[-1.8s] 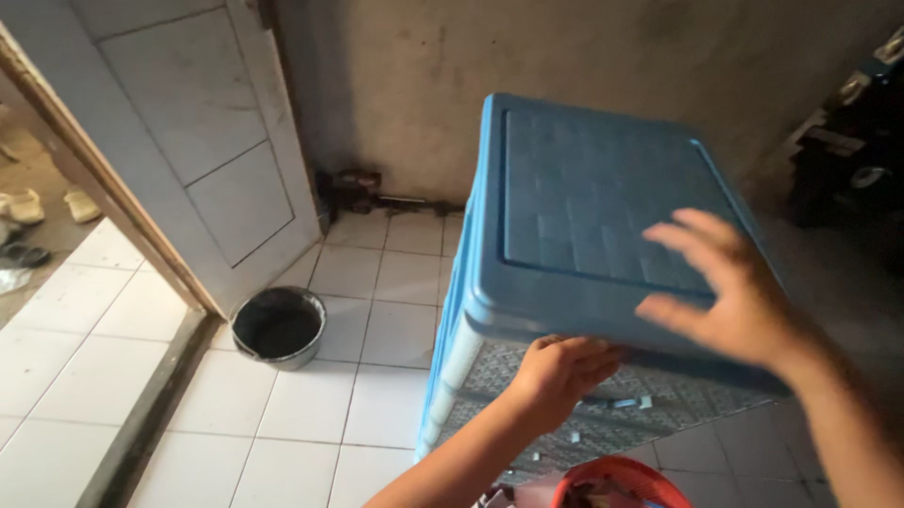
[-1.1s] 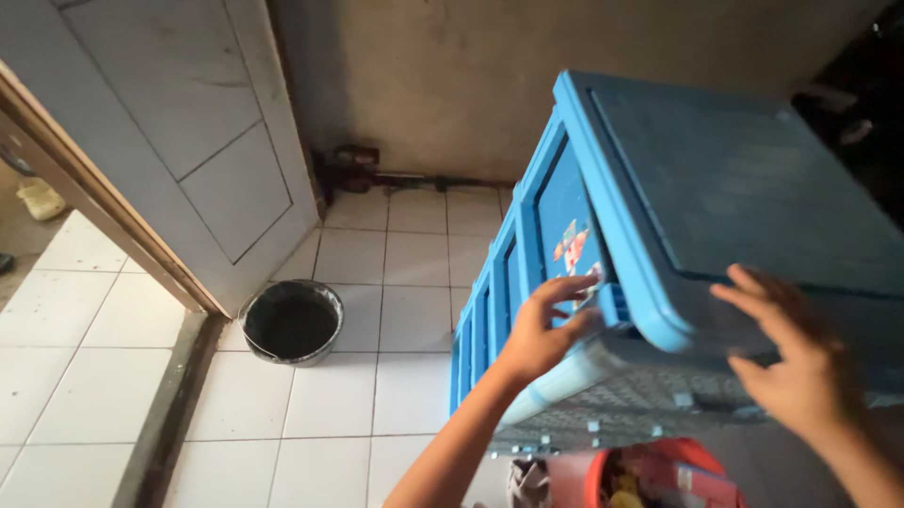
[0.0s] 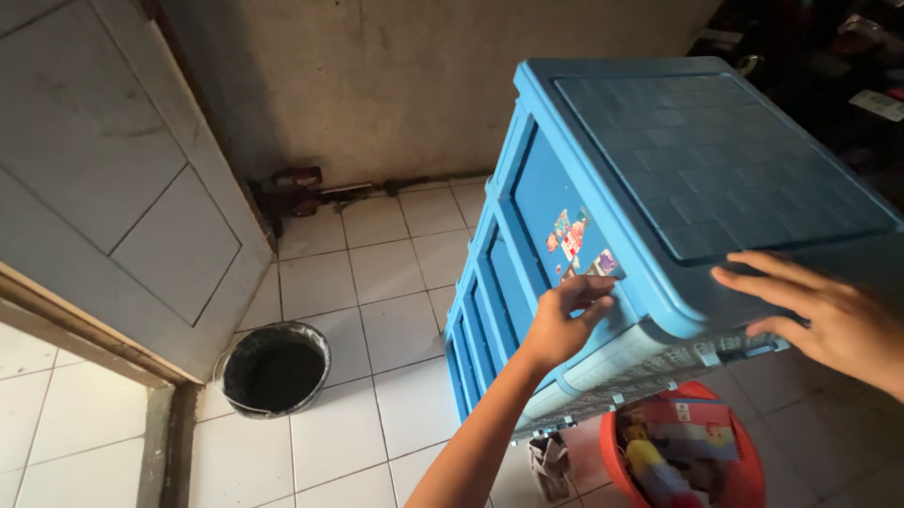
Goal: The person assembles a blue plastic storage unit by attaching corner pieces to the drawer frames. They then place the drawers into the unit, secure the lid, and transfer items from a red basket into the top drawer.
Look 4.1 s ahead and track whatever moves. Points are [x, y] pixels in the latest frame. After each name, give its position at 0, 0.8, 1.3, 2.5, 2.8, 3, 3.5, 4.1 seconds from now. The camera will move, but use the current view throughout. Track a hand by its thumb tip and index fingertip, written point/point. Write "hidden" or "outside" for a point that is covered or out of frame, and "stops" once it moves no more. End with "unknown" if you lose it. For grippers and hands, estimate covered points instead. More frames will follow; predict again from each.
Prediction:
blue plastic cabinet lid: [713, 176] [717, 177] [685, 194] [691, 159] [684, 173] [685, 174] [690, 171] [713, 178]
left hand: [610, 302]/[611, 286] [596, 277]/[599, 267] [584, 178]/[541, 181] [584, 272]/[597, 275] [600, 291]/[594, 291] [603, 291]/[594, 284] [588, 296]/[590, 287] [590, 302]/[595, 295]
right hand: [744, 334]/[715, 275] [737, 309]/[707, 265] [586, 53]/[578, 15] [648, 322]/[620, 202] [647, 329]/[650, 234] [640, 319]/[648, 238] [642, 312]/[655, 247] [650, 322]/[664, 254]

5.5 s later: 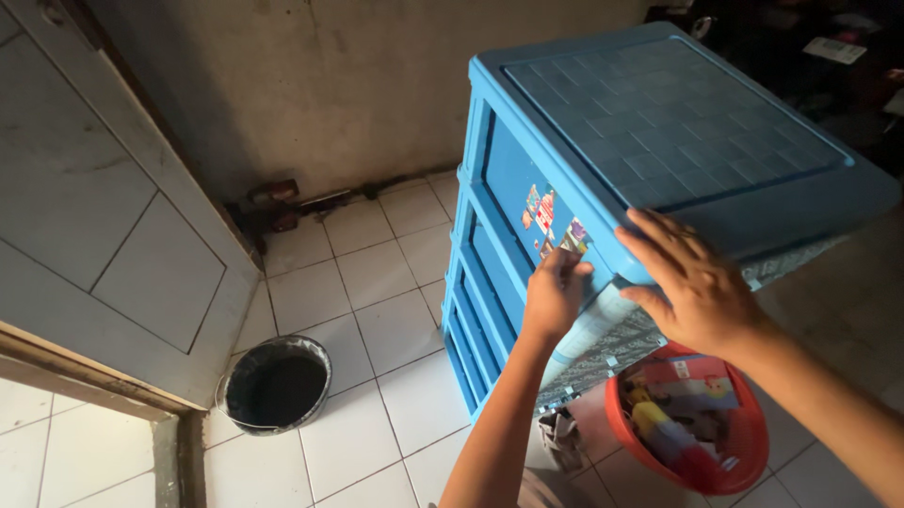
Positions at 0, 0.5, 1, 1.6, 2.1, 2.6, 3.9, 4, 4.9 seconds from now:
blue plastic cabinet lid: [671, 134] [700, 130] [746, 139] [691, 132] [713, 137] [714, 135] [778, 115] [782, 118] [866, 120]
left hand: [577, 269]/[577, 260] [583, 264]/[571, 260] [592, 245]/[576, 212] [842, 242]/[860, 178] [830, 199]/[856, 161] [822, 209]/[851, 170] [850, 235]/[872, 186] [859, 235]/[888, 175] [881, 220]/outside
right hand: [621, 289]/[624, 227] [581, 252]/[568, 181] [772, 186]/[770, 129] [772, 255]/[809, 210] [783, 255]/[817, 213] [820, 233]/[824, 206] [824, 261]/[823, 224] [825, 263]/[818, 221] [856, 259]/[808, 197]

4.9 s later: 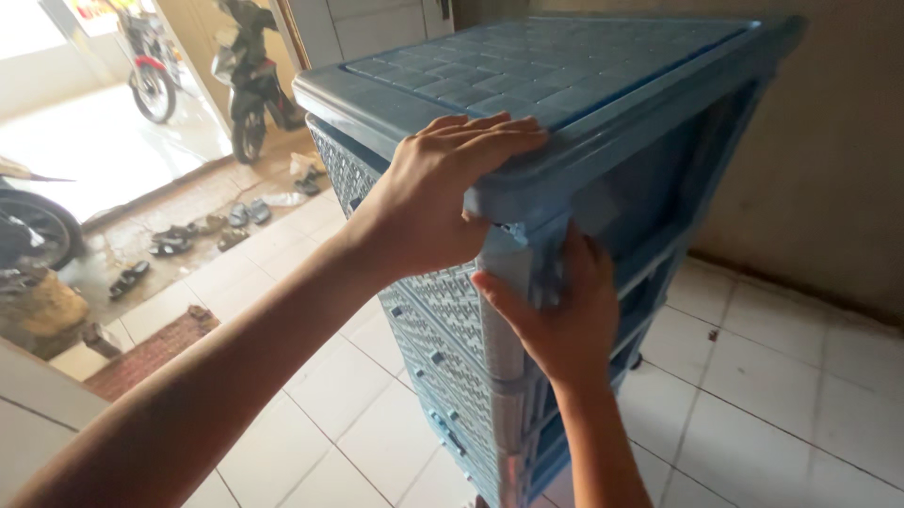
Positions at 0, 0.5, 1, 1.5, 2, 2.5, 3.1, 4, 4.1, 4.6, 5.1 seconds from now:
blue plastic cabinet lid: [544, 78] [536, 96] [537, 110] [516, 81] [521, 78] [489, 106] [503, 117] [503, 129] [503, 129] [503, 129] [497, 120]
left hand: [466, 205]/[539, 133] [472, 213]/[537, 155] [521, 228]/[526, 151] [481, 158]/[500, 102] [550, 224]/[498, 96] [528, 284]/[480, 184] [512, 297]/[491, 201] [726, 231]/[700, 175] [797, 204]/[764, 150] [731, 131]/[726, 63] [686, 120]/[691, 79]
right hand: [476, 286]/[557, 223] [478, 281]/[542, 235] [504, 282]/[615, 225] [492, 272]/[564, 235] [498, 257]/[570, 228] [473, 177]/[541, 110] [448, 167]/[461, 102] [861, 235]/[835, 209] [878, 257]/[846, 235] [878, 233]/[843, 208] [681, 169]/[693, 113]

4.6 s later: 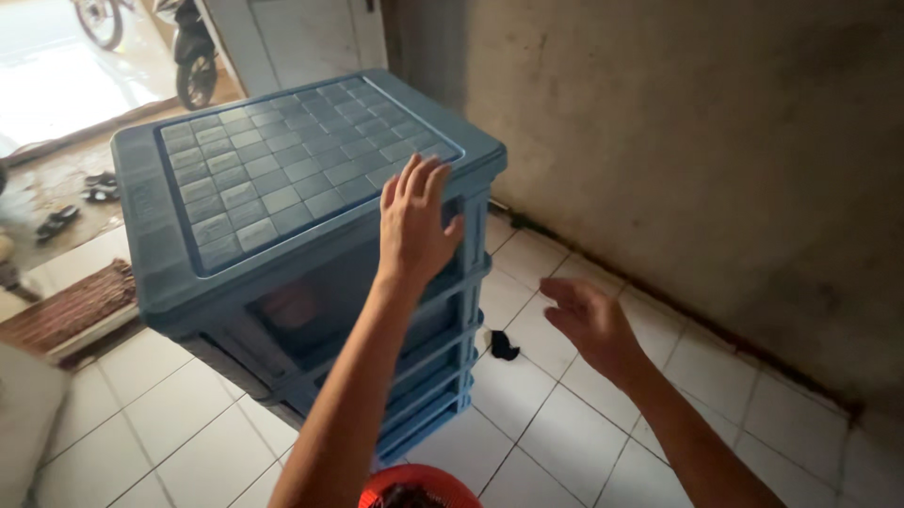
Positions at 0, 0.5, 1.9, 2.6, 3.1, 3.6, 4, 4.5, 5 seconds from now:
blue plastic cabinet lid: [297, 176] [287, 173] [307, 187] [309, 183] [303, 175] [287, 80] outside outside outside
left hand: [458, 216]/[446, 166] [443, 193]/[450, 159] [440, 200]/[449, 168] [443, 209]/[452, 167] [450, 198]/[457, 163] [454, 107]/[461, 71] outside outside [426, 11]/outside
right hand: [546, 311]/[545, 282] [449, 228]/[479, 174] [449, 238]/[490, 175] [447, 217]/[471, 180] [454, 219]/[479, 188] [450, 175]/[495, 135] [437, 92]/[489, 37] stops

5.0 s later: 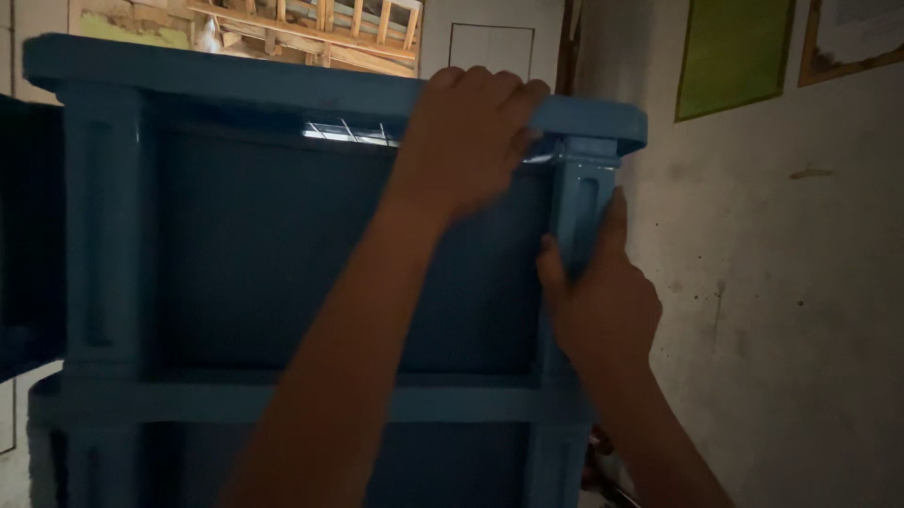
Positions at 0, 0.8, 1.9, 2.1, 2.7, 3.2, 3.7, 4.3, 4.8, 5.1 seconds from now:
blue plastic cabinet lid: [346, 92] [293, 145] [348, 177] [348, 177] [348, 177] [348, 177] [348, 177] [348, 177] [362, 212] [372, 220]
blue plastic drawer with stickers: [290, 254] [290, 254] [290, 254] [290, 254] [290, 254] [231, 318] [168, 352] [132, 370] stops
left hand: [535, 132]/[540, 86] [477, 256]/[472, 167] outside outside outside/[37, 157] [172, 230]/[211, 222] [83, 250]/[99, 270] [285, 244]/[304, 235] [241, 264]/[300, 258] [245, 259]/[300, 256]
right hand: [541, 247]/[626, 200] [474, 162]/[474, 132] [102, 145]/[235, 150] [155, 182]/[274, 156] [107, 142]/[297, 148] [75, 191]/[140, 178] [140, 212]/[168, 219] [246, 157]/[266, 166] [232, 248]/[278, 199] [234, 263]/[265, 214]

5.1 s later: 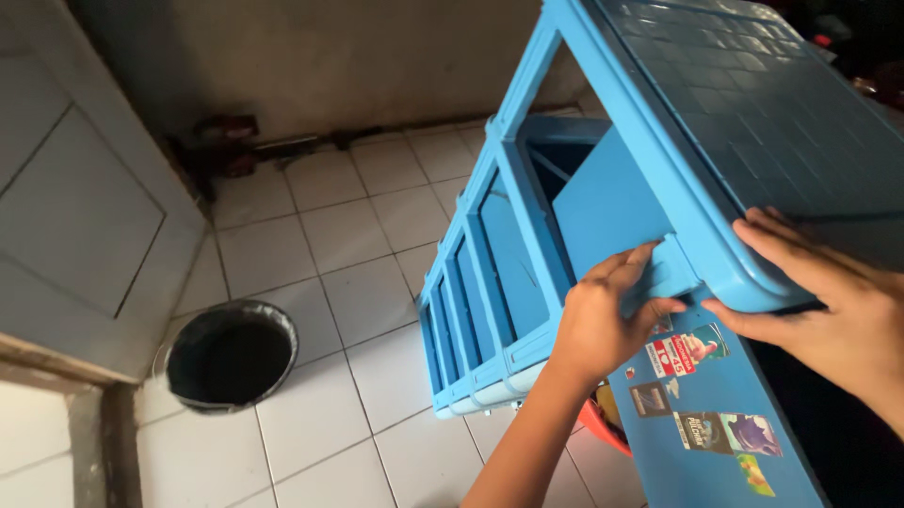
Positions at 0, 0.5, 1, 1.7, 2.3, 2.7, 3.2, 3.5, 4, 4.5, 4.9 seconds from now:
blue plastic cabinet lid: [749, 120] outside outside outside outside outside outside outside outside outside hidden
blue plastic drawer with stickers: [756, 388] [756, 388] [756, 388] [756, 388] [756, 388] [794, 389] [800, 435] [809, 446] [833, 475] [735, 507] [735, 507]
left hand: [687, 309]/[651, 243] [745, 171]/[699, 98] [802, 55]/outside [803, 123]/[745, 43] [733, 251]/[700, 190] [684, 315]/[685, 280] [691, 438]/[687, 392] [717, 504]/[711, 452] outside outside outside
right hand: [723, 300]/[754, 225] [858, 156]/[861, 22] outside [531, 175]/[546, 67] outside outside outside outside outside outside outside

